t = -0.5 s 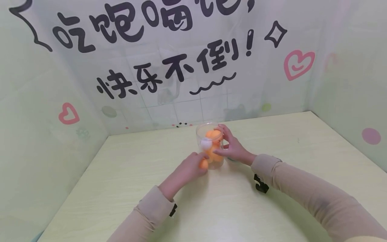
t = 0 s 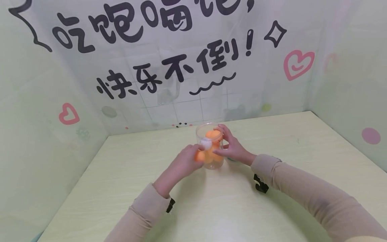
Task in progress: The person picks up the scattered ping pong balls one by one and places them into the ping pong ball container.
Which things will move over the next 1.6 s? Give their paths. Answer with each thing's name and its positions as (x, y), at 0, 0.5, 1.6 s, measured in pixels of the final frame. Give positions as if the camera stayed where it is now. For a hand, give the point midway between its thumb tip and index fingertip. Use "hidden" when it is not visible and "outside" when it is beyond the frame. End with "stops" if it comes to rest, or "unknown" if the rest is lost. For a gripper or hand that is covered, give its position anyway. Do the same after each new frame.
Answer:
orange ping pong ball: (200, 157) (197, 145) (203, 129)
left hand: (198, 156) (194, 145) (200, 128)

